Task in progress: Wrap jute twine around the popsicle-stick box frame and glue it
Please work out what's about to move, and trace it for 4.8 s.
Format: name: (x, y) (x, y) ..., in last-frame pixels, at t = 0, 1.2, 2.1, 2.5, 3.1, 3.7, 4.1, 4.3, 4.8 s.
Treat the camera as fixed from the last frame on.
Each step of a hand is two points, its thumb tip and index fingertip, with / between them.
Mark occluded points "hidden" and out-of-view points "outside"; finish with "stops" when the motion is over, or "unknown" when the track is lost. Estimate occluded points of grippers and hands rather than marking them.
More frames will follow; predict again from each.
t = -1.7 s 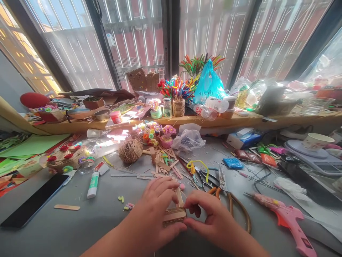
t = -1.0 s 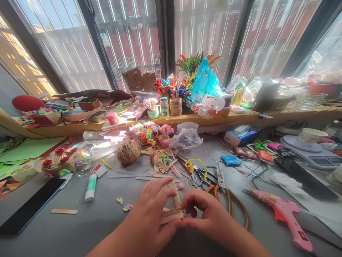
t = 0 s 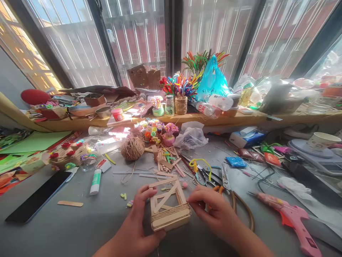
popsicle-stick box frame: (169, 205) (175, 204) (171, 209) (179, 203) (170, 205) (177, 205) (175, 200) (172, 201) (169, 205)
left hand: (158, 230)/(153, 194) (171, 228)/(156, 181) (170, 226)/(168, 180) (177, 220)/(174, 178) (166, 226)/(154, 183) (185, 222)/(187, 182) (174, 218)/(167, 177) (169, 222)/(156, 176) (161, 230)/(149, 185)
right hand: (192, 202)/(188, 207) (192, 202)/(189, 207) (183, 221)/(188, 214) (192, 205)/(191, 210) (192, 203)/(190, 210) (191, 207)/(191, 215) (192, 203)/(188, 208) (193, 201)/(188, 205) (185, 221)/(190, 210)

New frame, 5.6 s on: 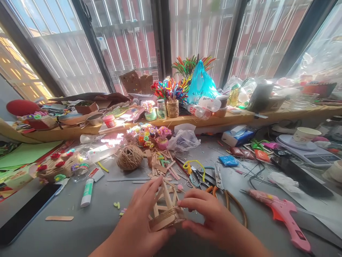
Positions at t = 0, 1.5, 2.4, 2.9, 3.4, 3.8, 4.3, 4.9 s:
popsicle-stick box frame: (166, 207) (159, 210) (165, 208) (165, 211) (161, 214) (163, 213) (162, 212) (169, 213)
left hand: (165, 225)/(161, 179) (151, 237)/(155, 222) (167, 225)/(172, 182) (164, 232)/(152, 189) (153, 246)/(145, 204) (157, 239)/(147, 203) (146, 230)/(154, 223) (172, 237)/(178, 188)
right hand: (181, 227)/(176, 207) (177, 225)/(173, 210) (181, 204)/(177, 211) (187, 206)/(181, 207) (185, 206)/(180, 211) (189, 210)/(183, 216) (186, 212)/(183, 220) (184, 214)/(181, 221)

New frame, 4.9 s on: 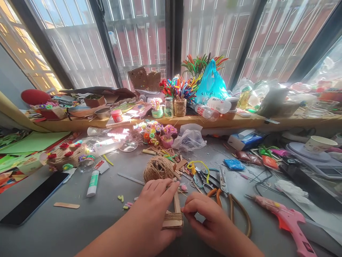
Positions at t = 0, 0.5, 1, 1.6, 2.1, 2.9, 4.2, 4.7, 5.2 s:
popsicle-stick box frame: (172, 210) (167, 210) (166, 206) (164, 203) (158, 211) (168, 215) (167, 212) (167, 214) (167, 216)
left hand: (175, 234)/(183, 187) (161, 228)/(167, 185) (162, 223)/(168, 182) (160, 225)/(153, 182) (149, 233)/(145, 189) (175, 232)/(185, 196) (161, 235)/(154, 200) (158, 254)/(160, 226) (161, 256)/(153, 234)
right hand: (188, 213)/(185, 219) (189, 212)/(185, 217) (193, 211)/(188, 217) (193, 208)/(185, 209) (191, 204)/(186, 209) (190, 222)/(183, 226) (187, 207)/(184, 212) (186, 210)/(184, 216) (187, 212)/(185, 219)

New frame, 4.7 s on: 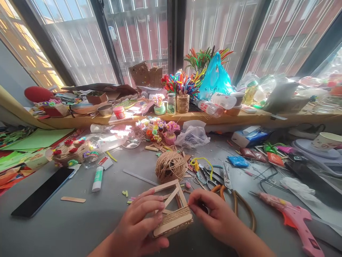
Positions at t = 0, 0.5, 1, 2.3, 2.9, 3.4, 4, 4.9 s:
left hand: (163, 248)/(164, 221) (166, 249)/(157, 229) (181, 234)/(177, 201) (167, 238)/(158, 190) (165, 233)/(155, 192) (162, 234)/(162, 215) (159, 226)/(163, 223) (169, 229)/(157, 180)
right hand: (190, 205)/(188, 211) (191, 207)/(189, 214) (192, 208)/(189, 214) (196, 215)/(195, 216) (190, 226)/(189, 211) (190, 227)/(189, 212) (189, 230)/(189, 212) (196, 205)/(188, 205)

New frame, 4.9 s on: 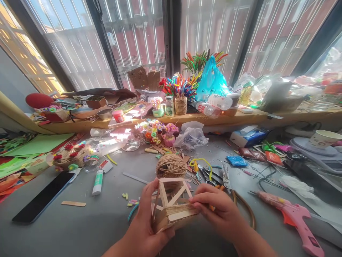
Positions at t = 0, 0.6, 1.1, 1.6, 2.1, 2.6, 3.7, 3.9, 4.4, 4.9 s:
left hand: (168, 230)/(156, 181) (168, 236)/(155, 189) (162, 233)/(163, 221) (163, 233)/(163, 218) (181, 240)/(186, 186) (174, 232)/(169, 186) (169, 238)/(154, 196) (169, 239)/(155, 194) (174, 218)/(183, 190) (164, 230)/(157, 194)
right hand: (195, 206)/(187, 206) (190, 229)/(193, 213) (193, 204)/(194, 211) (191, 228)/(196, 212) (190, 232)/(193, 213) (192, 210)/(188, 208) (190, 220)/(190, 209) (190, 218)/(191, 210) (187, 223)/(183, 206) (187, 224)/(180, 203)

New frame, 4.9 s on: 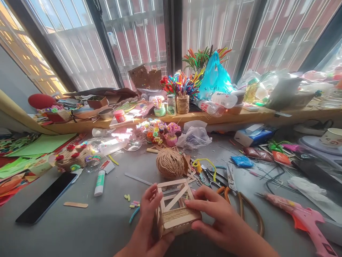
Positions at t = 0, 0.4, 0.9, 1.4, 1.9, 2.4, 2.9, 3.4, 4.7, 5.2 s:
left hand: (167, 233)/(160, 196) (166, 242)/(160, 205) (188, 239)/(185, 191) (178, 225)/(182, 184) (180, 218)/(174, 218) (181, 220)/(173, 219) (181, 223)/(185, 184) (173, 225)/(160, 185) (187, 228)/(189, 185) (173, 225)/(164, 182)
right hand: (192, 229)/(183, 206) (193, 238)/(185, 209) (193, 240)/(187, 214) (194, 231)/(193, 210) (194, 230)/(194, 210) (194, 229)/(193, 210) (194, 232)/(191, 209) (193, 226)/(185, 203) (196, 236)/(196, 214) (195, 227)/(186, 200)

